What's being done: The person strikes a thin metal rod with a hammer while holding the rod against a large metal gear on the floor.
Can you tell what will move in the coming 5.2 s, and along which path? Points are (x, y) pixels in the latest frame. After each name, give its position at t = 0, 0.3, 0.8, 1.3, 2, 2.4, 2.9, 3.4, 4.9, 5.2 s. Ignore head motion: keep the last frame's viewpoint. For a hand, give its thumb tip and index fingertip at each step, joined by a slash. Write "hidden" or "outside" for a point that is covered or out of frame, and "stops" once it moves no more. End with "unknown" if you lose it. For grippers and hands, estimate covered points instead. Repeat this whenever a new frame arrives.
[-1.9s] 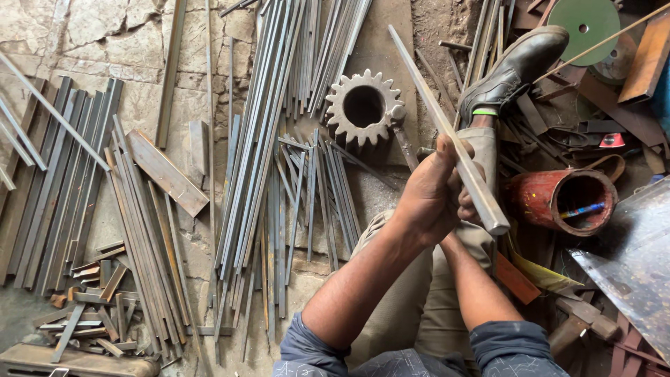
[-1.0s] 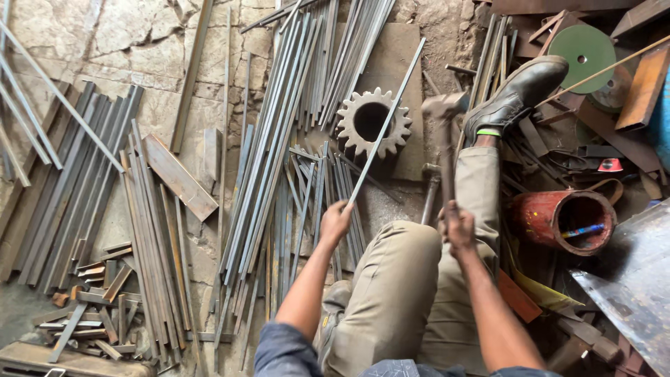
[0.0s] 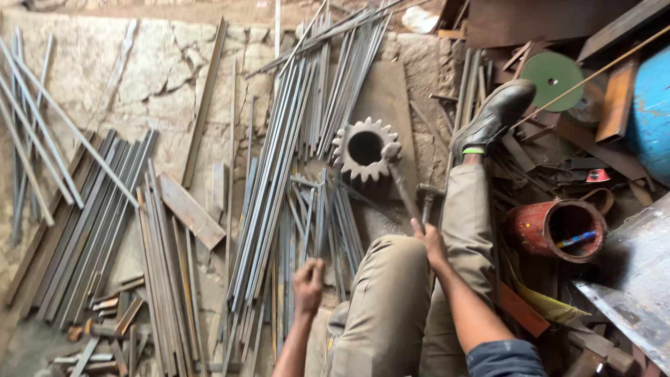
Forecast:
hammer with wooden handle: (403, 188) (405, 193) (404, 190) (398, 178) (399, 178) (396, 173) (415, 182) (396, 163) (392, 184) (390, 182)
thin square metal rod: (319, 215) (246, 65) (396, 119) (414, 132) (405, 125) (403, 121) (362, 133) (350, 186) outside (30, 176)
left hand: (320, 263)/(325, 270) (261, 99)/(290, 81) (377, 148)/(380, 139) (428, 182)/(452, 173) (419, 155)/(443, 179) (412, 143)/(443, 172) (348, 223)/(352, 232) (323, 287)/(328, 297) (121, 240)/(73, 246) (145, 183)/(110, 183)
right hand: (416, 221)/(417, 236) (417, 221)/(419, 239) (416, 219)/(418, 233) (417, 226)/(424, 221) (415, 223)/(422, 218) (416, 219)/(422, 225) (422, 217)/(421, 234) (409, 187)/(411, 201) (399, 204)/(408, 222) (396, 203)/(403, 221)

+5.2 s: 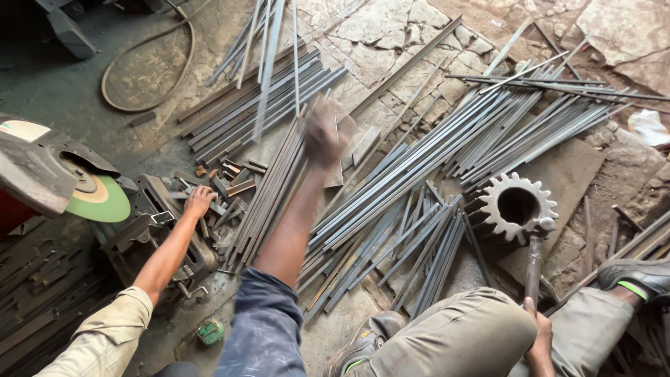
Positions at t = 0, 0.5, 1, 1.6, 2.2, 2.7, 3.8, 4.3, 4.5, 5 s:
hammer with wooden handle: (535, 268) (541, 271) (550, 276) (539, 278) (535, 284) (535, 280) (539, 273) (551, 279) (594, 275) (621, 266)
thin square metal rod: hidden hidden hidden (426, 171) (438, 187) (516, 228) outside (549, 227) (556, 203) (588, 197)
left hand: (349, 118)/(330, 100) (393, 241)/(385, 226) (360, 227)/(361, 218) (368, 246)/(365, 230) (384, 249)/(373, 262) (426, 287)/(413, 294) outside (442, 301)/(437, 312) (445, 268)/(440, 277) (509, 236)/(496, 245)
right hand: (526, 292)/(516, 312) (533, 304)/(524, 324) (543, 312)/(532, 333) (534, 312)/(523, 332) (531, 316)/(521, 332) (530, 313)/(519, 330) (540, 318)/(526, 329) (544, 317)/(523, 331) (578, 331)/(548, 333) (600, 300)/(577, 302)

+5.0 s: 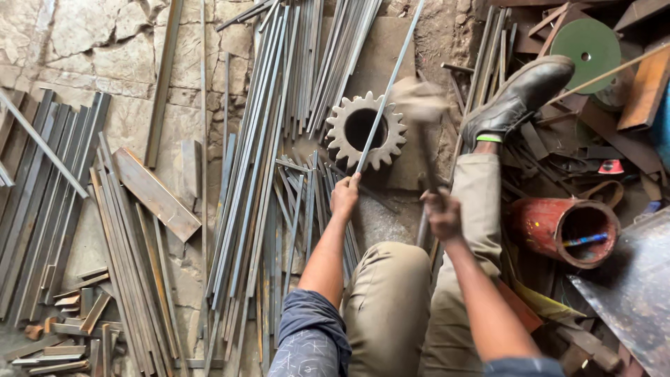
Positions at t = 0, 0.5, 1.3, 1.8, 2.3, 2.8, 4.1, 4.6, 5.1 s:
hammer with wooden handle: (427, 152) (418, 138) (402, 187) (399, 166) (399, 182) (460, 143) (391, 159) (412, 177) (447, 138)
thin square metal rod: (385, 99) (374, 111) (373, 165) (436, 120) (383, 156) (367, 115) (423, 115) (368, 159) (357, 148)
left hand: (356, 172)/(355, 184) (345, 196)/(345, 211) (356, 269)/(362, 281) (456, 180)/(485, 202) (379, 219)/(388, 232) (337, 229)/(341, 237) (432, 153)/(460, 166) (374, 167)/(379, 171) (329, 241)/(335, 247)
right hand: (429, 191)/(421, 198) (425, 181)/(417, 190) (409, 217)/(412, 233) (419, 221)/(418, 207) (409, 217)/(411, 230) (445, 195)/(430, 204) (404, 212)/(414, 190) (426, 210)/(419, 230) (434, 180)/(417, 181)

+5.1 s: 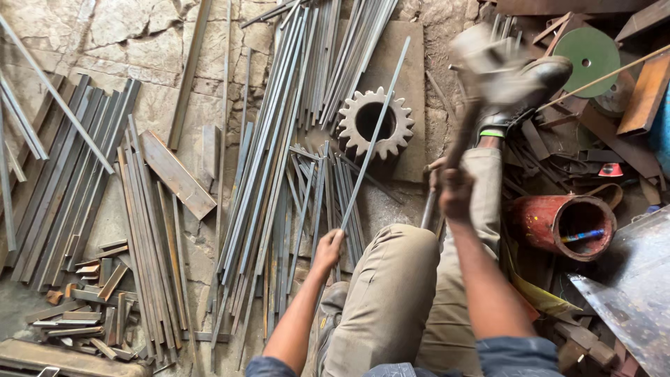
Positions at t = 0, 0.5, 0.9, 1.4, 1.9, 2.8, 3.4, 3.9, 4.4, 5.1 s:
hammer with wooden handle: (466, 131) (456, 115) (439, 161) (418, 186) (409, 167) (411, 170) (476, 142) (431, 150) (415, 161) (412, 164)
thin square metal rod: (374, 141) (369, 177) (365, 189) (409, 176) (451, 140) (448, 138) (375, 159) (376, 159) (438, 147) (454, 127)
left hand: (341, 232)/(347, 238) (327, 275)/(332, 277) (324, 291)/(327, 291) (413, 193)/(422, 182) (474, 203)/(502, 203) (464, 174)/(497, 215) (339, 259)/(339, 271) (339, 264)/(340, 273) (442, 207)/(461, 209) (470, 180)/(490, 195)
right hand: (451, 172)/(433, 174) (449, 170)/(437, 176) (435, 194)/(433, 207) (422, 206)/(425, 218) (431, 211)/(429, 222) (425, 206)/(426, 218) (473, 194)/(456, 197) (432, 184)/(428, 202) (431, 201)/(426, 216) (446, 197)/(433, 209)

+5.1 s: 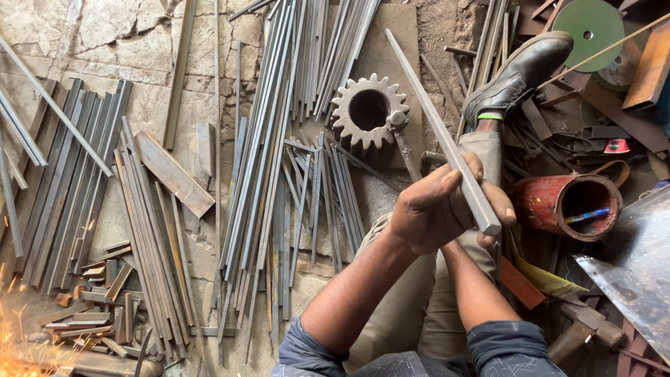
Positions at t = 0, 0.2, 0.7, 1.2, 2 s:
hammer with wooden handle: (406, 155) (404, 145) (457, 119) (417, 133) (409, 178)
thin square metal rod: (432, 115) (418, 127) (364, 143) (354, 186) outside
left hand: (451, 169)/(472, 184) (418, 156)/(462, 159) (331, 240)/(329, 235) (314, 286)/(311, 280) (150, 120)/(200, 83)
right hand: (440, 188)/(428, 200) (429, 185)/(425, 202) (460, 172)/(446, 185) (422, 166)/(421, 177) (418, 201)/(421, 218)

